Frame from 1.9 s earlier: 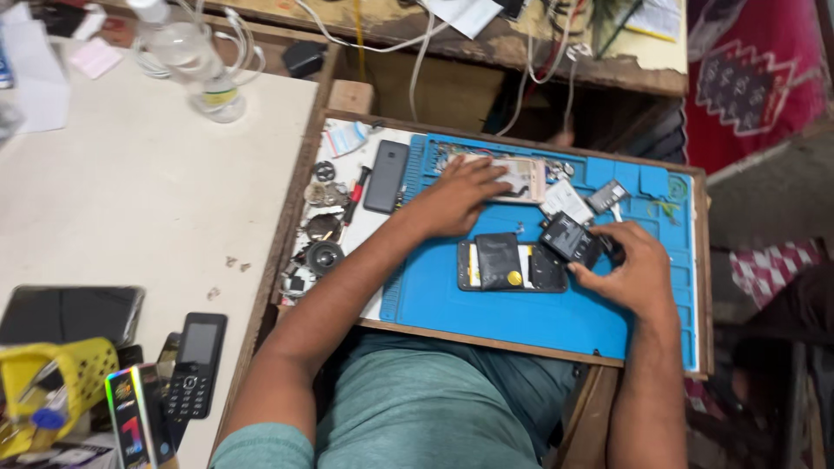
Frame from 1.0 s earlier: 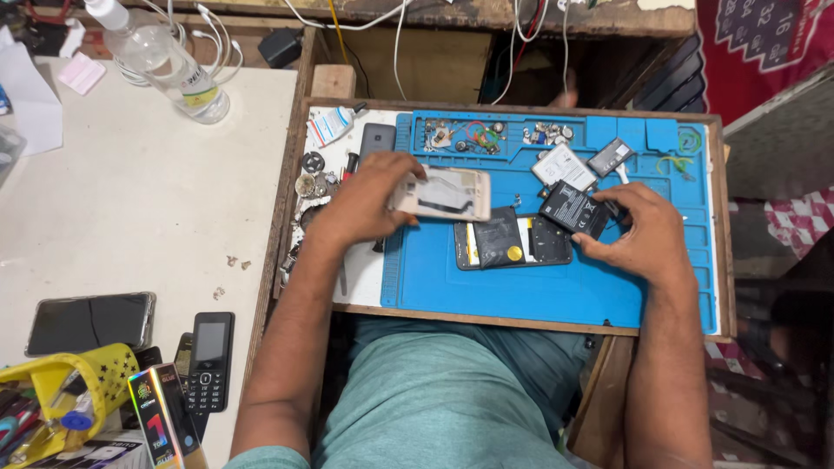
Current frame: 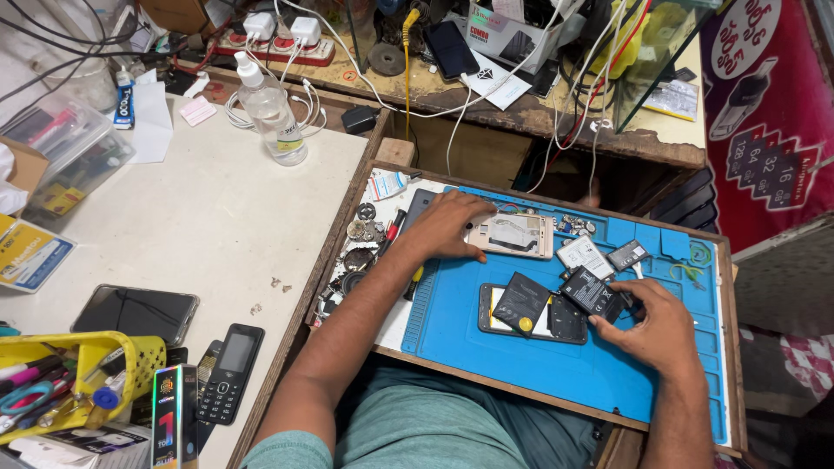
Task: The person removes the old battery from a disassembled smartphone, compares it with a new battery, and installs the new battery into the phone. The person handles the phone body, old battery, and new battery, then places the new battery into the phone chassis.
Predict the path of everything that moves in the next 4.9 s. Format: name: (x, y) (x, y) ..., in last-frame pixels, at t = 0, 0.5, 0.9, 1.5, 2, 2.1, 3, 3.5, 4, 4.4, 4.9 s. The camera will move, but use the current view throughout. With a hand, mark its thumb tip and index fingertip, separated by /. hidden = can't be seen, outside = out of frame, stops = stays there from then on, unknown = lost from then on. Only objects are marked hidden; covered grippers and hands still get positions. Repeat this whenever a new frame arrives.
black battery with white print: (592, 296) (594, 296) (590, 276) (530, 257) (517, 253) (517, 251) (518, 254) (517, 254) (516, 254) (512, 255) (521, 263)
left hand: (479, 266)/(493, 210) (493, 260)/(507, 209) (564, 308)/(564, 249) (539, 280)/(545, 243) (529, 262)/(545, 246) (529, 260)/(544, 244) (530, 269)/(544, 249) (533, 268)/(546, 247) (534, 269)/(544, 243) (524, 243)/(543, 249) (531, 258)/(535, 258)
right hand: (593, 324)/(614, 287) (598, 324)/(618, 285) (590, 307)/(611, 267) (551, 290)/(566, 264) (562, 272)/(566, 264) (560, 272)/(563, 264) (556, 274)/(561, 266) (555, 273)/(559, 264) (557, 274)/(556, 263) (558, 273)/(559, 262) (543, 282)/(546, 269)

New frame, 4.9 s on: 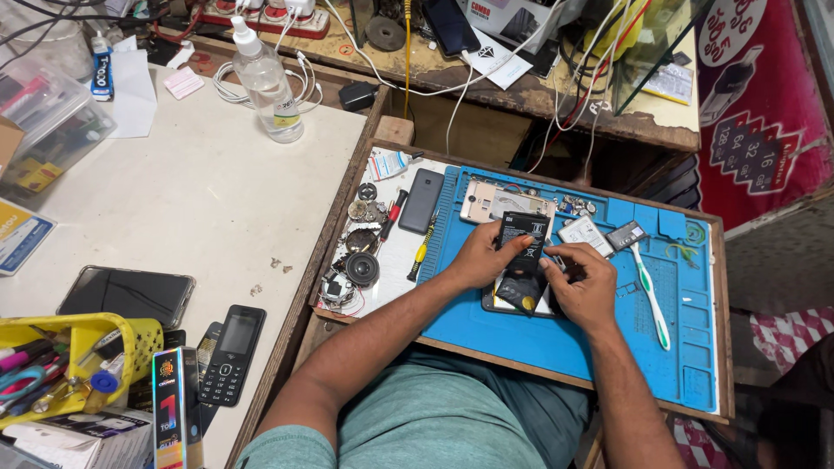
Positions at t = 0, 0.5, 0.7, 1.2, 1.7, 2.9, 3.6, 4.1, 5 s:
black battery with white print: (523, 242) (522, 243) (521, 243) (518, 235) (522, 233) (530, 230) (529, 232) (536, 229) (543, 230)
left hand: (534, 238)/(536, 238) (534, 243)/(532, 243) (533, 241)/(531, 242) (518, 218)/(529, 219) (538, 232)/(537, 220) (545, 262)/(536, 221) (549, 263)/(546, 232) (543, 268)/(537, 224) (545, 269)/(542, 231)
right hand: (543, 262)/(547, 248) (539, 266)/(543, 250) (537, 266)/(542, 251) (530, 267)/(536, 253) (539, 257)/(541, 250) (550, 250)/(549, 249) (554, 247)/(543, 250) (565, 244)/(553, 249) (556, 247)/(552, 250)

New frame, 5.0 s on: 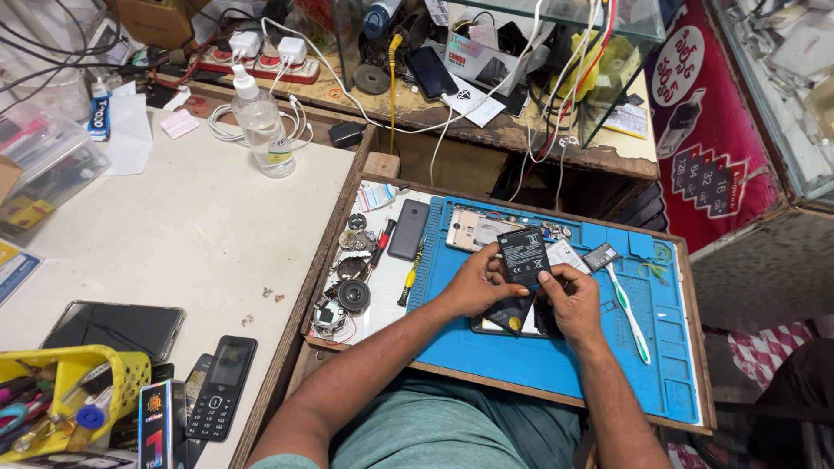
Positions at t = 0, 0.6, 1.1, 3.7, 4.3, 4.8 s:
black battery with white print: (524, 255) (522, 255) (518, 254) (552, 262) stops
right hand: (538, 271)/(534, 274) (532, 276)/(530, 277) (528, 277)/(529, 273) (565, 269)/(562, 279) (560, 263)/(555, 275) (559, 259)/(553, 270)

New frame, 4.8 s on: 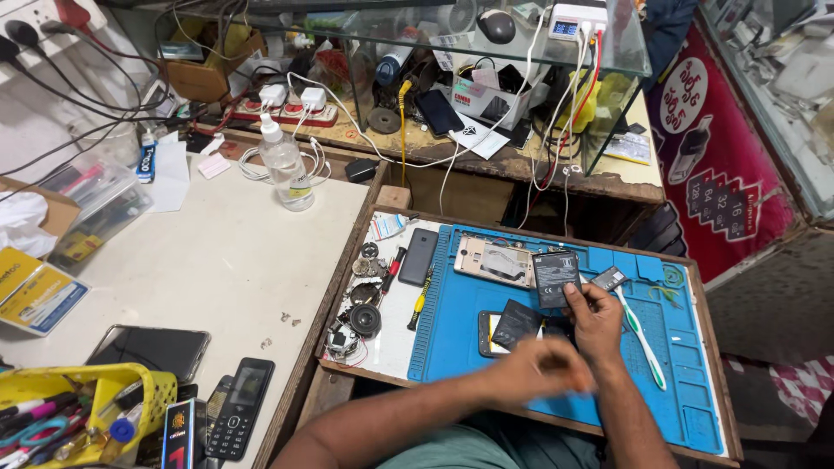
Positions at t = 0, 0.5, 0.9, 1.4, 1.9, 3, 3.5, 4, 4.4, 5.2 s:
black battery with white print: (556, 279) (544, 287) (532, 286) (521, 284) (517, 283) (510, 298) (517, 306) (513, 312) (511, 317) (477, 297)
left hand: (583, 389)/(585, 385) (529, 286)/(524, 273) (525, 282)/(524, 272) (530, 294)/(510, 257) (521, 293)/(522, 260) (504, 272)/(538, 276) (499, 277)/(541, 288) (521, 294)/(525, 274) (521, 309)/(523, 298) (471, 274)/(505, 291)
right hand: (566, 281)/(561, 293) (554, 290)/(548, 302) (547, 295)/(546, 301) (536, 308)/(546, 303) (547, 313)/(552, 306) (549, 294)/(554, 273) (534, 299)/(533, 292) (545, 298)/(546, 294) (551, 304)/(550, 299) (544, 305)/(545, 293)

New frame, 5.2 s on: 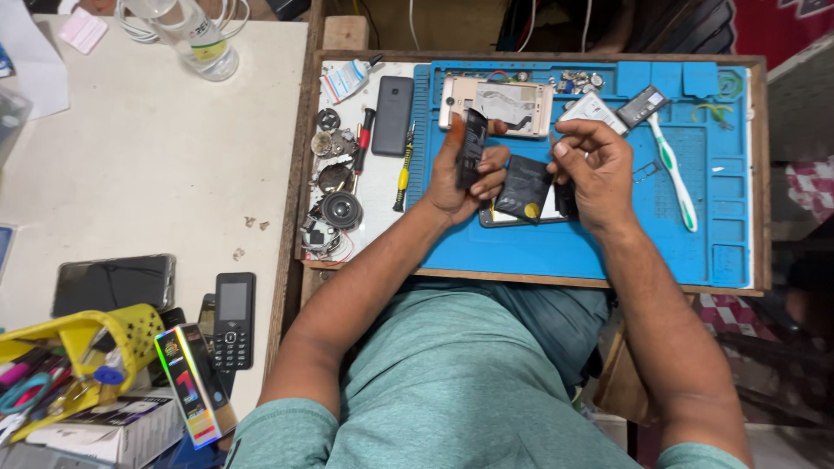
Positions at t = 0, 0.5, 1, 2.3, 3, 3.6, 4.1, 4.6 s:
black battery with white print: (472, 149) (484, 163) (519, 190) (525, 186) (528, 184) (526, 192) stops
left hand: (461, 121)/(506, 135) (449, 118)/(544, 128) (528, 156)/(554, 180) (538, 170)/(555, 187) (536, 153)/(539, 142) (528, 163)/(530, 157) (517, 148)/(521, 147) (510, 146)/(521, 142)
right hand: (556, 145)/(557, 128) (553, 146)/(555, 130) (560, 157)/(559, 146) (557, 168)/(558, 157) (556, 157)/(559, 147) (556, 156)/(558, 157) (562, 149)/(558, 150) (557, 151)/(556, 150)

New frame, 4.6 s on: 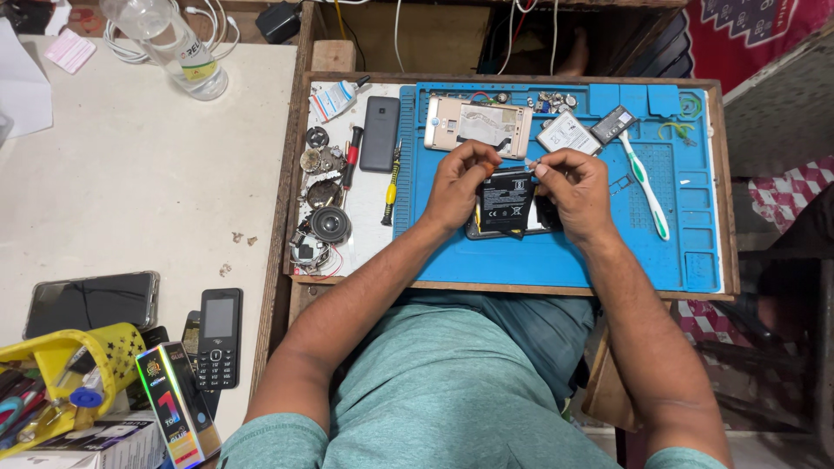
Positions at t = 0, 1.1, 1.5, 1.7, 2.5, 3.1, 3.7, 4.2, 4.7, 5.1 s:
left hand: (492, 163)/(503, 159) (499, 156)/(499, 150) (506, 167)/(506, 152) (501, 161)/(500, 153) (497, 154)/(493, 148) (516, 178)/(521, 166) (517, 163)/(525, 151) (521, 172)/(526, 162) (523, 185)/(526, 175) (522, 181)/(526, 173)
right hand: (537, 167)/(536, 166) (546, 156)/(546, 155) (547, 156)/(547, 155) (546, 156)/(546, 155) (548, 161)/(545, 162) (548, 156)/(546, 158) (547, 150)/(557, 142) (532, 172)/(536, 164) (535, 185)/(539, 175) (535, 186)/(537, 182)

